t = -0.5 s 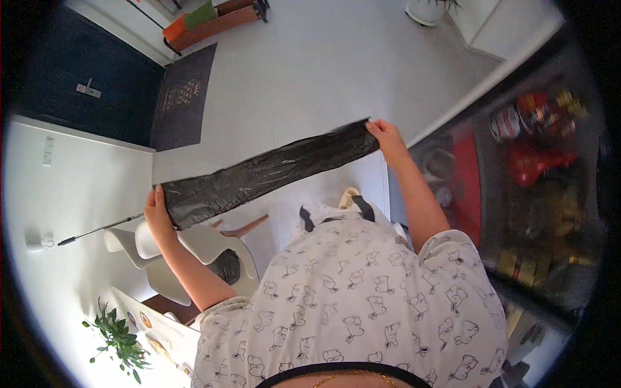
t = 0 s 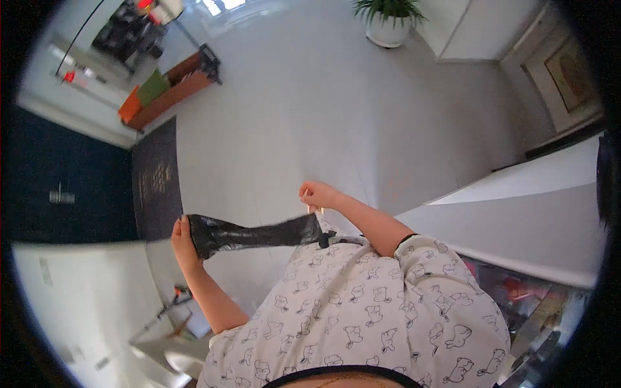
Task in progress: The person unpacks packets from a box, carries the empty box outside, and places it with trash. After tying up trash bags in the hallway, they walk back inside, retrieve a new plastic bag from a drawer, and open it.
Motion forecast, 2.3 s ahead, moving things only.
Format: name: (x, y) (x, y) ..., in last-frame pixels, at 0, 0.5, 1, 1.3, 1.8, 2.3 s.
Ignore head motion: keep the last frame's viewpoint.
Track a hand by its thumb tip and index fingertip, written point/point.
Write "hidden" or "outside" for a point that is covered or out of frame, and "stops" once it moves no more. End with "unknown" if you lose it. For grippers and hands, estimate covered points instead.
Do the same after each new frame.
black plastic trash bag: (254, 236) (330, 87) (383, 24) (402, 47) (471, 120) (525, 121)
left hand: (181, 214)/(190, 215) (354, 58)/(351, 68) outside outside (465, 108)/(464, 103) (531, 100)/(528, 107)
right hand: (305, 197)/(305, 194) (336, 97)/(332, 92) (423, 95)/(421, 102) (440, 98)/(440, 105) (482, 118)/(478, 125) (521, 155)/(513, 157)

